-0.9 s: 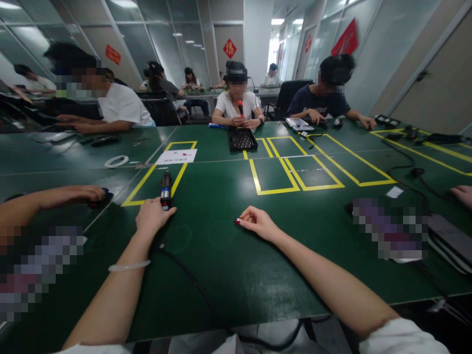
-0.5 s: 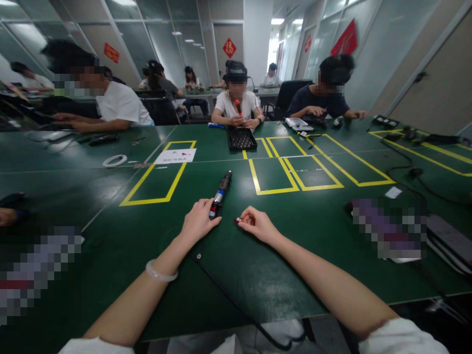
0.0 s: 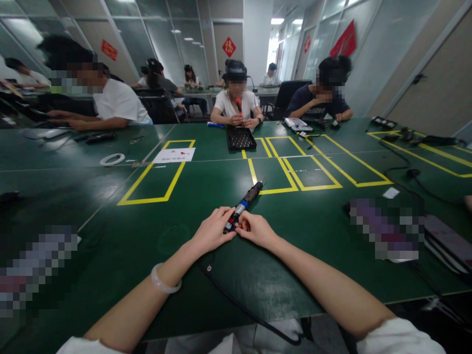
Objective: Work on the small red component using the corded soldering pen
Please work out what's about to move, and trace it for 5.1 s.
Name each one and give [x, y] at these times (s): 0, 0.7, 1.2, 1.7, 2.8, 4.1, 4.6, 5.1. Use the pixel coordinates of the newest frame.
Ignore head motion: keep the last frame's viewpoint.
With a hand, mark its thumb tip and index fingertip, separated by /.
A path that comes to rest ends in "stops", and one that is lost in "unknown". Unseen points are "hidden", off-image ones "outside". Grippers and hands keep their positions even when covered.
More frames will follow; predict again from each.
black and blue corded soldering pen: [243, 206] [245, 204] [209, 192] [155, 186] stops
small red component: [236, 225] hidden hidden hidden [175, 200] [235, 227] stops
left hand: [234, 232]/[237, 210] [237, 227]/[237, 209] [203, 209]/[201, 195] [154, 205]/[144, 197] [175, 195]/[174, 194] [235, 226]/[234, 222] [235, 229]/[236, 226] [236, 230]/[236, 227]

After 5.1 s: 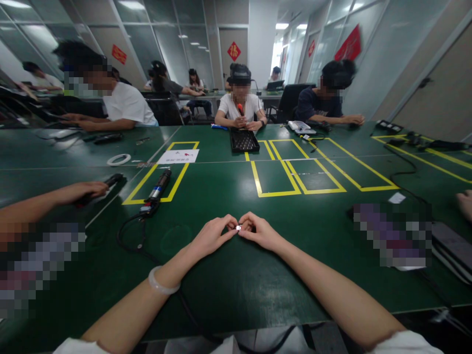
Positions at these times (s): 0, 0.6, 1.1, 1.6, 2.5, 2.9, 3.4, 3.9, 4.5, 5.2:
black and blue corded soldering pen: [158, 191] [159, 188] [160, 191] [211, 196] [245, 209] [244, 208] [243, 205] [186, 189] [151, 189] [148, 192]
left hand: [238, 232]/[239, 229] [169, 204]/[153, 193] [165, 208]/[154, 199] [210, 218]/[205, 202] [237, 236]/[241, 214] [240, 232]/[242, 212] [234, 228]/[237, 208] [183, 206]/[178, 192] [152, 205]/[140, 199] [231, 229]/[237, 224]

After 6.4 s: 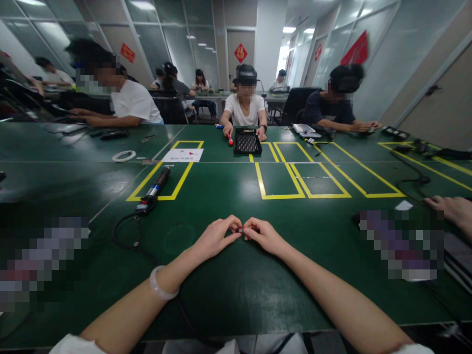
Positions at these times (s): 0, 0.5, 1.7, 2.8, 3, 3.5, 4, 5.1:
black and blue corded soldering pen: [155, 190] [155, 190] [188, 189] [249, 209] [248, 207] [187, 186] [155, 185] [154, 188]
left hand: [241, 235]/[242, 229] [218, 210]/[218, 206] [189, 208]/[181, 197] [241, 233]/[243, 213] [239, 230]/[240, 211] [183, 203]/[177, 191] [156, 203]/[146, 196] [244, 237]/[245, 227]

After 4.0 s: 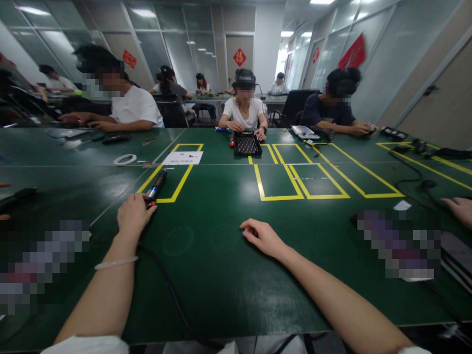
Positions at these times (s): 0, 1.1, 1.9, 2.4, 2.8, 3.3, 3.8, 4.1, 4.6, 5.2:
black and blue corded soldering pen: [155, 188] [154, 190] [154, 190] [155, 190] [192, 192] [246, 211] [249, 212] [249, 212] [231, 196] [155, 189]
left hand: [156, 205]/[147, 199] [242, 238]/[244, 229] [184, 200]/[179, 192] [161, 208]/[153, 198] [193, 212]/[187, 198] [235, 237]/[241, 215] [238, 240]/[242, 218] [242, 235]/[242, 215] [225, 216]/[223, 200] [159, 203]/[148, 198]

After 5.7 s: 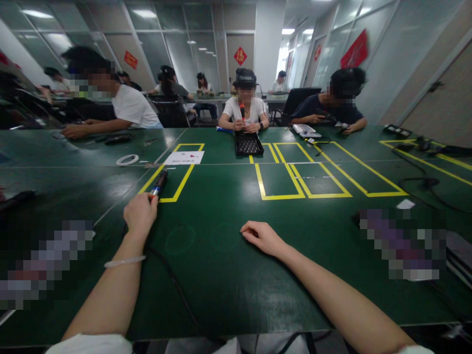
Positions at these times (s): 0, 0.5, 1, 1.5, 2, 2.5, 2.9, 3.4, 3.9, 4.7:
black and blue corded soldering pen: [158, 188] [156, 192] [156, 192] [156, 192] [155, 191] [191, 196] [231, 201] [250, 212] [250, 211] [157, 190]
left hand: [158, 196]/[154, 199] [236, 231]/[243, 218] [243, 235]/[243, 231] [240, 230]/[241, 229] [159, 207]/[150, 199] unknown
right hand: [245, 235]/[242, 235] [242, 239]/[235, 228] [242, 231]/[243, 236] [241, 233]/[243, 229] [245, 233]/[243, 229] [243, 234]/[243, 231] [244, 233]/[244, 229] [242, 237]/[244, 235] [244, 232]/[242, 234] [245, 234]/[244, 237]

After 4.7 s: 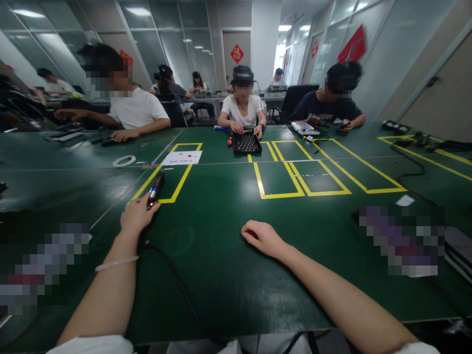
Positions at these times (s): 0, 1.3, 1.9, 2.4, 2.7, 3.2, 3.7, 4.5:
black and blue corded soldering pen: [155, 191] [148, 196] [148, 196] [148, 196] [150, 194] [159, 192] [227, 202] [257, 211]
small red component: hidden [236, 238] [242, 234] [241, 229] [239, 231] [238, 232] [242, 229] hidden
left hand: [160, 203]/[151, 194] [239, 234]/[246, 225] [240, 236]/[243, 232] [214, 211]/[214, 208] [160, 205]/[145, 197] [169, 208]/[156, 200] [223, 225]/[222, 207] [240, 238]/[245, 216]

